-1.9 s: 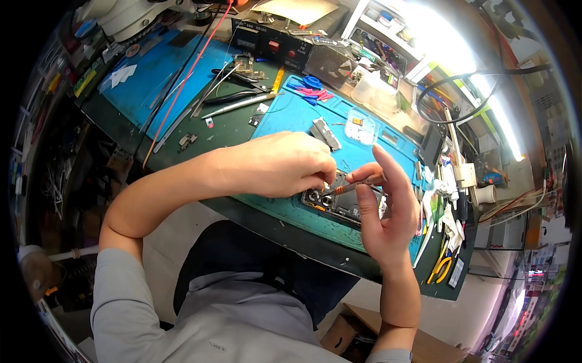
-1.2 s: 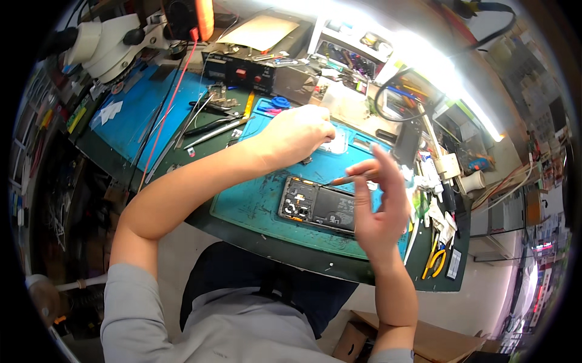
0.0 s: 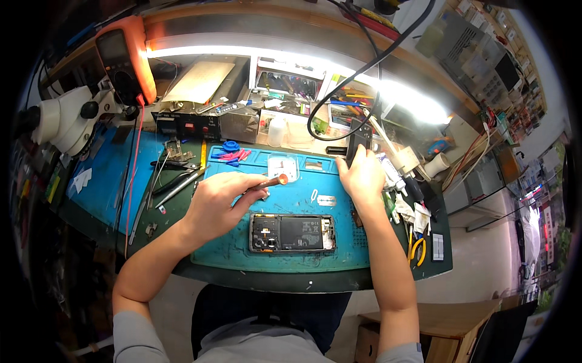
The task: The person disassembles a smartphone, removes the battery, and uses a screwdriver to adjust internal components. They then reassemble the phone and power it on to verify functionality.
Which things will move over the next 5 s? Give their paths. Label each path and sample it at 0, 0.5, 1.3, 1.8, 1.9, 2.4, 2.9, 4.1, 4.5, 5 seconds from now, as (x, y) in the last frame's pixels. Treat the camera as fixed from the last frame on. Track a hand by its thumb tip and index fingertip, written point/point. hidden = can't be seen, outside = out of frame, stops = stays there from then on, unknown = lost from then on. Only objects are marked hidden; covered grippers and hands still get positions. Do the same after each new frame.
copper-colored precision screwdriver: (265, 185) (256, 167) (277, 200) (267, 165) (272, 170) (281, 217) (278, 217) (273, 207) (275, 203) (314, 184)
dark blue phone back cover: (359, 143) (379, 190) (334, 222) (376, 174) (366, 180) stops
left hand: (260, 193)/(265, 182) (257, 184)/(263, 179) (278, 218)/(274, 214) (263, 181)/(270, 176) (269, 190)/(273, 182) (263, 229)/(269, 218) (263, 229)/(267, 222) (269, 231)/(280, 187) (273, 228)/(275, 201) (264, 210)/(263, 203)
right hand: (339, 159)/(361, 149) (402, 199)/(392, 189) (362, 225)/(348, 215) (378, 193)/(381, 181) (361, 189)/(372, 173) (283, 206)/(279, 179) (273, 212)/(265, 190) (269, 210)/(253, 179) (269, 204)/(253, 176) (319, 182)/(331, 142)

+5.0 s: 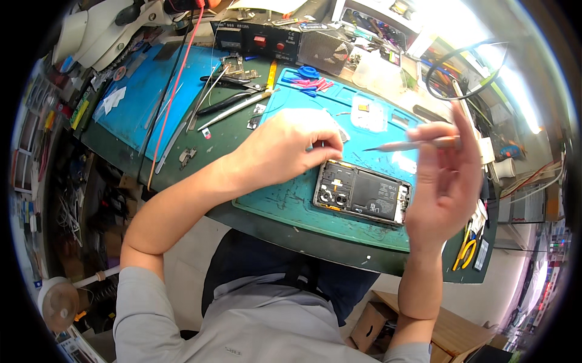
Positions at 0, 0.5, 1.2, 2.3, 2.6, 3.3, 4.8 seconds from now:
copper-colored precision screwdriver: (416, 144) (431, 207) (420, 219) stops
opened black smartphone: (362, 193) (362, 193) (366, 194) (369, 148) (365, 153) (351, 163) (345, 166)
left hand: (337, 159)/(338, 151) (363, 110)/(370, 103) (316, 208)/(355, 156) (370, 169)/(345, 60) (357, 177)/(353, 70) (334, 133)/(350, 97) (303, 128)/(342, 96)
right hand: (425, 144)/(453, 101) (422, 211)/(433, 188) (399, 222)/(412, 195) (364, 189)/(361, 133) (357, 202)/(358, 139) (344, 215)/(348, 146) (329, 219)/(339, 159)

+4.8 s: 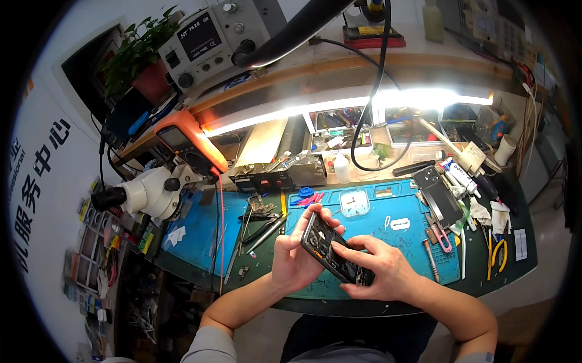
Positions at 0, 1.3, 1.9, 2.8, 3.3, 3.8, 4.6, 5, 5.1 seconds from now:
opened black smartphone: (335, 251) (347, 241) (354, 234) (359, 233) (360, 233) (362, 232) (360, 230) (355, 235) (354, 236)
left hand: (297, 240)/(321, 206) (306, 211)/(322, 199) (347, 247)/(341, 184) (335, 231)/(349, 191) (328, 231)/(346, 197) (327, 227)/(347, 200) (320, 235)/(328, 209) (313, 243)/(323, 231) (313, 244)/(322, 233)
right hand: (346, 288)/(332, 248) (369, 228)/(339, 225) (350, 264)/(355, 211) (347, 270)/(359, 210) (349, 269)/(358, 212) (347, 269)/(356, 214) (361, 263)/(348, 225) (366, 261)/(340, 236) (366, 260)/(338, 237)

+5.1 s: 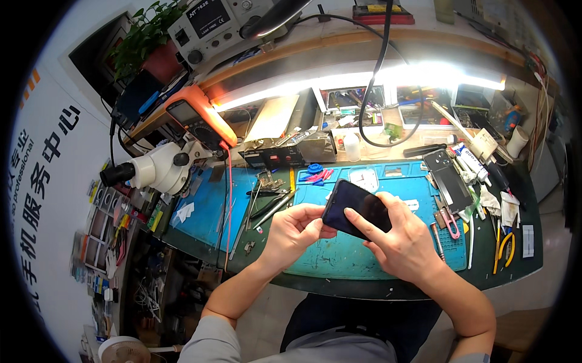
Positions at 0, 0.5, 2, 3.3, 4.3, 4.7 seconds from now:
opened black smartphone: (362, 214) (359, 222) (355, 232) (364, 240) (360, 238) (358, 239)
left hand: (320, 221)/(329, 210) (318, 231)/(326, 225) (311, 227)/(323, 226) (344, 259)/(348, 217) (339, 236)/(342, 219) (338, 236)/(334, 218)
right hand: (372, 241)/(345, 213) (375, 241)/(342, 223) (371, 242)/(339, 235) (383, 228)/(382, 225) (389, 224)/(380, 218) (389, 227)/(378, 220)

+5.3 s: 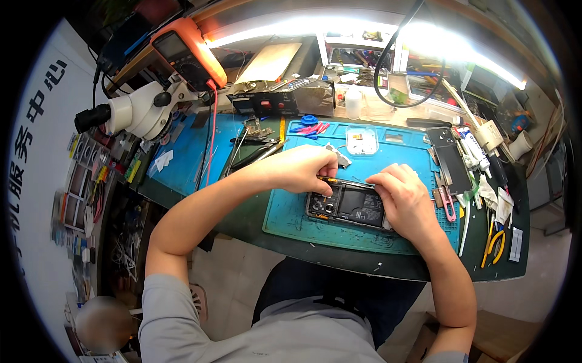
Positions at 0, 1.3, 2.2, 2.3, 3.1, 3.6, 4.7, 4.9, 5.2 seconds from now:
thin black phone midframe: (349, 202) (349, 205) (428, 135) (431, 133) (440, 146) stops
left hand: (328, 197)/(326, 177) (306, 230)/(334, 181) (333, 159)/(343, 144) (329, 139)/(338, 129) (332, 226)/(355, 182) (316, 219)/(345, 170) (322, 219)/(346, 174) stops
right hand: (379, 190)/(373, 183) (373, 214)/(365, 203) (444, 154)/(444, 146) (442, 150)/(443, 141) (446, 156)/(444, 146) (394, 181)/(393, 176) (355, 195)/(357, 186) (355, 196)/(358, 186) (442, 192)/(451, 195)

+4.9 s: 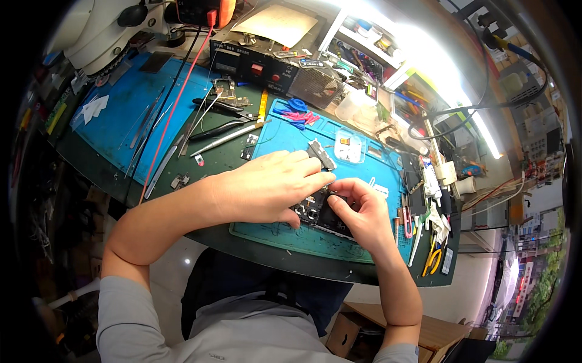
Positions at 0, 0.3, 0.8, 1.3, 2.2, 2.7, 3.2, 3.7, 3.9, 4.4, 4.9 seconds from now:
copper-colored precision screwdriver: (397, 229) (397, 229) (414, 219) (347, 202) (349, 201) (350, 199) (367, 196) (388, 214) (387, 211) hidden hidden
left hand: (291, 220)/(331, 177) (290, 220)/(330, 177) (313, 208)/(332, 176) (315, 214)/(317, 209) (335, 219)/(361, 177) (339, 226)/(356, 186) (326, 205)/(321, 195) (349, 146)/(351, 140) (339, 148)/(341, 143) (348, 146)/(351, 143) (303, 207)/(317, 173)
right hand: (330, 200)/(331, 190) (404, 211)/(409, 214) (405, 214)/(414, 204) (346, 201)/(354, 173) (347, 200)/(348, 172) (336, 207)/(352, 166) (375, 197)/(404, 163) (387, 219)/(392, 196) (385, 215)/(389, 201) (336, 195)/(347, 194) (325, 197)/(328, 190)

